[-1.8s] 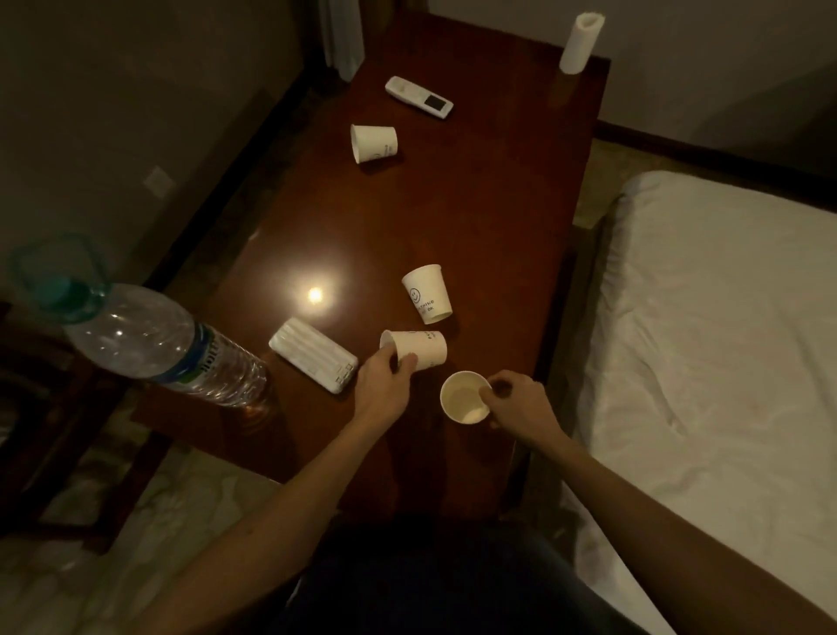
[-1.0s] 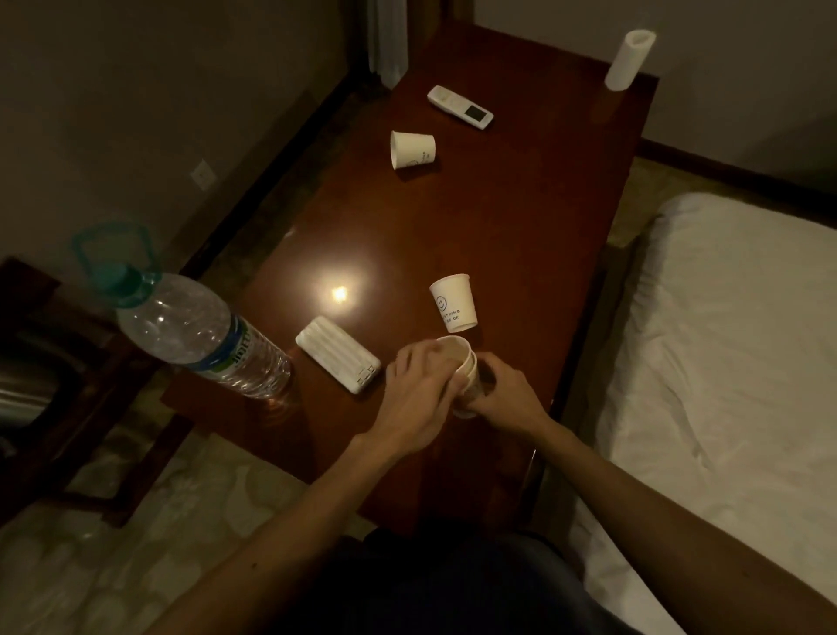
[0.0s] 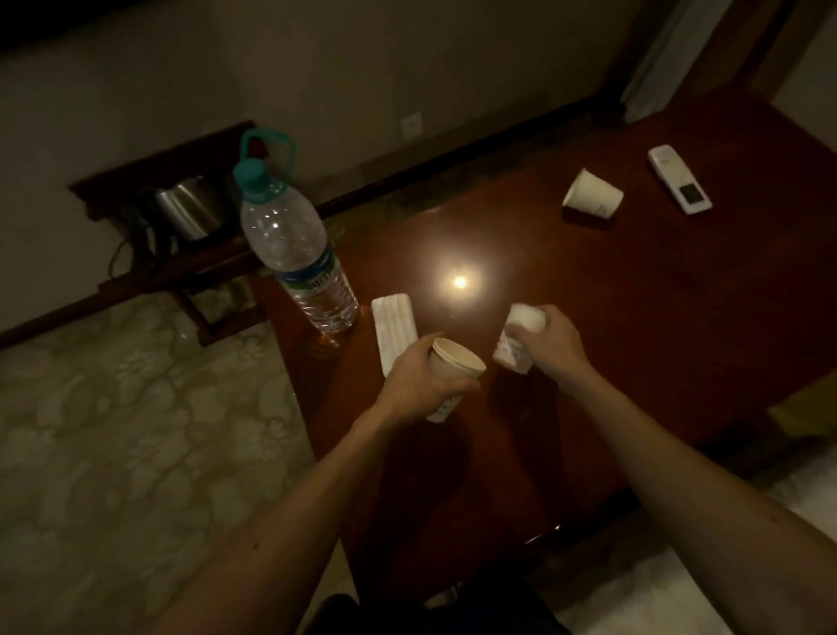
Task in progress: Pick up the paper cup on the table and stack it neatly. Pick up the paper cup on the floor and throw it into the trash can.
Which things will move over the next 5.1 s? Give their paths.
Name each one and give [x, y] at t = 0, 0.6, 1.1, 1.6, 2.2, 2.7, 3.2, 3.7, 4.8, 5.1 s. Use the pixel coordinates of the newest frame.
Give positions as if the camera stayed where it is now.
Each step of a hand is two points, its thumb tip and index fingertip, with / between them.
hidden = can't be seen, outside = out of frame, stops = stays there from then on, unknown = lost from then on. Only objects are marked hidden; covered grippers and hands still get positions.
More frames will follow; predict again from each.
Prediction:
white printed paper cup: [456, 359] [531, 303] [592, 235] [586, 222] [535, 284] hidden hidden hidden hidden hidden
white patterned paper cup: [447, 388] [513, 338] [572, 272] [573, 261] [527, 319] [410, 449] [403, 465] [396, 478] stops
white paper cup with blue logo: [519, 338] [536, 292] [592, 227] [582, 218] [530, 277] hidden hidden hidden hidden hidden
white paper cup with logo: [594, 195] [594, 195] [594, 195] [586, 197] [553, 251] [404, 445] [393, 488] [335, 542] hidden hidden
left hand: [481, 383]/[448, 330] [569, 319]/[546, 289] [629, 244]/[596, 229] [623, 216]/[575, 220] [564, 303]/[526, 270] [438, 465]/[386, 409] [422, 497]/[368, 448] [195, 490]/[185, 544] outside outside
right hand: [506, 326]/[528, 312] [563, 310]/[553, 265] [629, 177]/[613, 181] [590, 216]/[578, 178] [558, 264]/[537, 239] [407, 434]/[390, 410] [402, 501]/[385, 456] [262, 465]/[281, 451] outside outside

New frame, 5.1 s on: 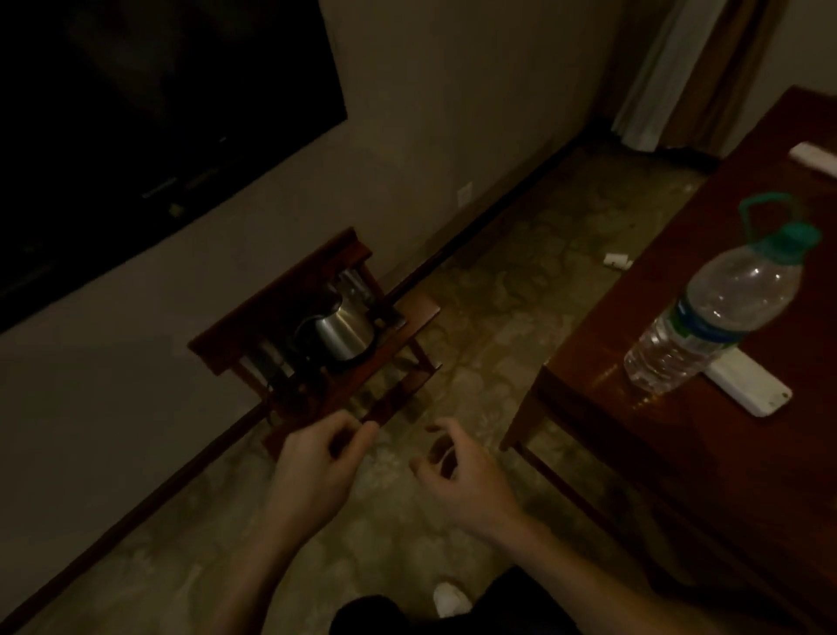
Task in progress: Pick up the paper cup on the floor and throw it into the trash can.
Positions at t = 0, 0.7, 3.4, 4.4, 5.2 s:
white paper cup with black logo: [612, 261] [612, 261] [620, 222] outside outside
doodle-patterned paper cup: [625, 263] [625, 263] [639, 284] outside outside
left hand: [374, 428]/[375, 449] [482, 210]/[480, 223] [616, 228]/[615, 227] outside outside
right hand: [410, 458]/[418, 430] [497, 242]/[514, 226] [640, 228]/[639, 228] outside outside

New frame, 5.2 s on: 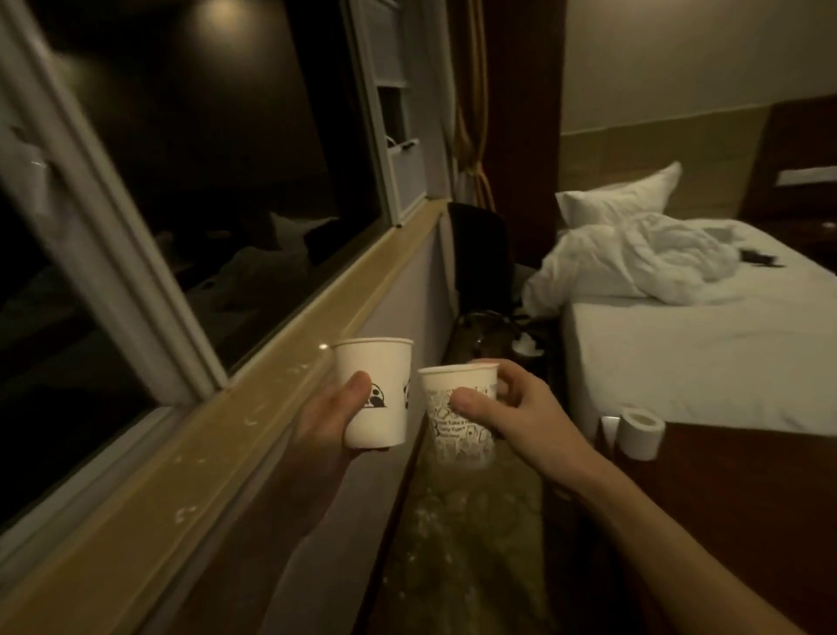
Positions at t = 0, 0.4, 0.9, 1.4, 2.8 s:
white paper cup with black logo: [374, 391] [418, 369] [453, 310] [490, 275] [517, 345]
doodle-patterned paper cup: [460, 412] [461, 373] [477, 304] [508, 278] [526, 342]
left hand: [374, 379]/[389, 378] [415, 357]/[412, 361] [452, 299]/[451, 309] [489, 265]/[487, 279] [516, 346]/[515, 348]
right hand: [453, 400]/[461, 370] [462, 357]/[479, 363] [475, 298]/[486, 299] [503, 276]/[517, 276] [522, 342]/[531, 345]

